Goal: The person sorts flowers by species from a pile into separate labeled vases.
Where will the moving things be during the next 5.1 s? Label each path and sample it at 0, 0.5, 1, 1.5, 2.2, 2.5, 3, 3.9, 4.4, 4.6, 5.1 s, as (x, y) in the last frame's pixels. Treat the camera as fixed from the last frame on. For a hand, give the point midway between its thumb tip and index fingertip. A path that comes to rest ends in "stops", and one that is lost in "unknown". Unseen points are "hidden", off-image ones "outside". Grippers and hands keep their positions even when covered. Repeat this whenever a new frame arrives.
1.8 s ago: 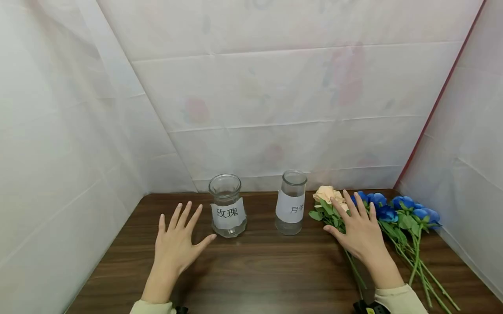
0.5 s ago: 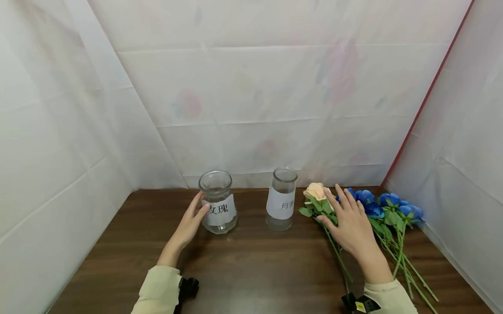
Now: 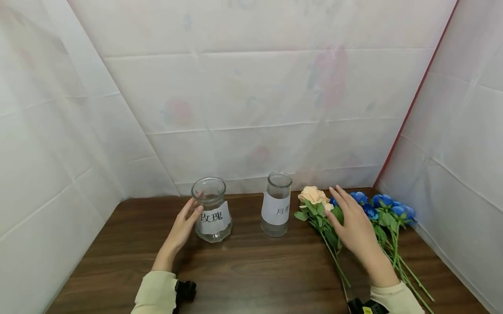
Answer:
peach rose with leafy stem: (332, 224) (332, 224) (332, 224) (332, 224) (335, 228) (335, 229) (338, 227) (340, 216) (342, 212) (342, 209) (339, 214)
right hand: (321, 202) (331, 211) (340, 225) (345, 236) (340, 244) (338, 245) (343, 246) (348, 235) (348, 231) (346, 228) (345, 234)

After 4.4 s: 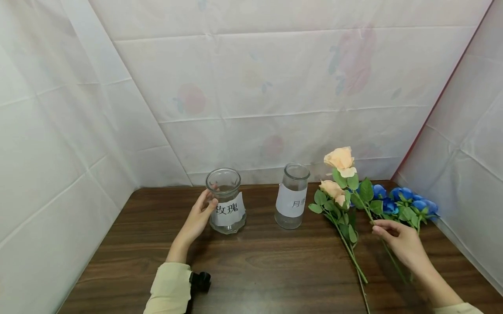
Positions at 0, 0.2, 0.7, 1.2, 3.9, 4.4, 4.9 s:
peach rose with leafy stem: (365, 207) (364, 204) (359, 209) (353, 221) (345, 223) stops
blue rose with leafy stem: (419, 224) (419, 224) (419, 224) (419, 224) hidden (437, 215) (422, 203)
right hand: (367, 226) (366, 223) (363, 229) (358, 237) unknown

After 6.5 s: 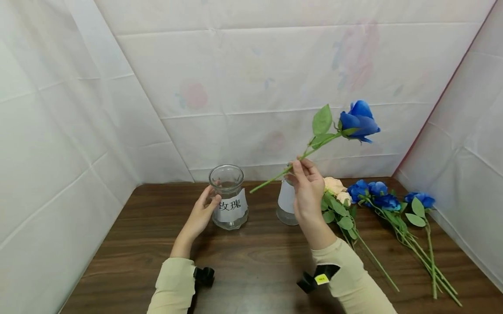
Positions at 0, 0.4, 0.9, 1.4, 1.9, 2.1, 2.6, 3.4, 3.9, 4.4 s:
blue rose with leafy stem: (316, 147) (284, 139) (255, 148) (251, 152) (243, 165) stops
right hand: (290, 159) (259, 152) (240, 164) (241, 169) (254, 182) (259, 188) (283, 195) (345, 206) (381, 213) (413, 219)

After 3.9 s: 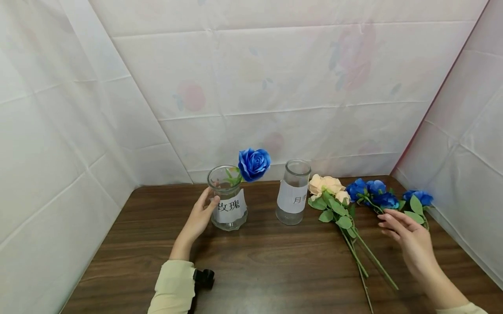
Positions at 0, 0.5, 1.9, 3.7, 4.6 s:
blue rose with leafy stem: (424, 221) (424, 221) hidden (433, 171) (363, 162)
right hand: (380, 212) (412, 218) unknown

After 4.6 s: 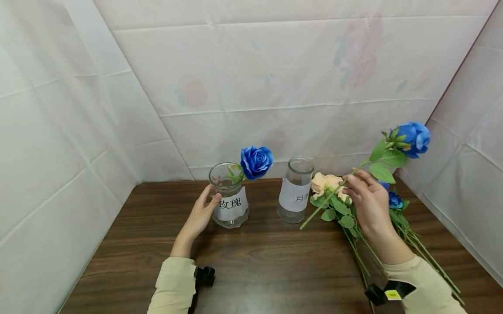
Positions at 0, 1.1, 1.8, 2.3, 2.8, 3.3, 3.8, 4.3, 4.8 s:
blue rose with leafy stem: (369, 162) (306, 166) (288, 161) (272, 148) (262, 146) (263, 150) stops
right hand: (346, 174) (281, 168) (265, 164) (249, 156) (239, 163) (245, 173) (267, 195) (303, 211) (354, 210)

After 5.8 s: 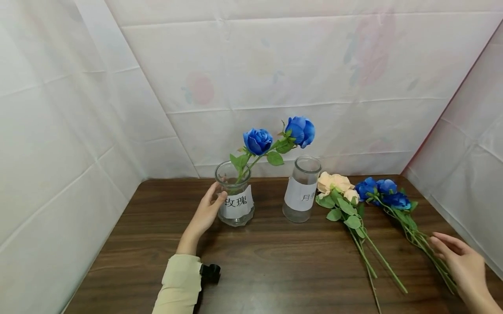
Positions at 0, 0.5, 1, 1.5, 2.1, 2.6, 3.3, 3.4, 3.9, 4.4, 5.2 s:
blue rose with leafy stem: (392, 211) (392, 211) (392, 211) (391, 211) (395, 205) (392, 192) (385, 163) (379, 157) (352, 137) (323, 128) (288, 141)
right hand: (426, 234) (421, 237) (418, 240) (409, 242) (400, 232) unknown

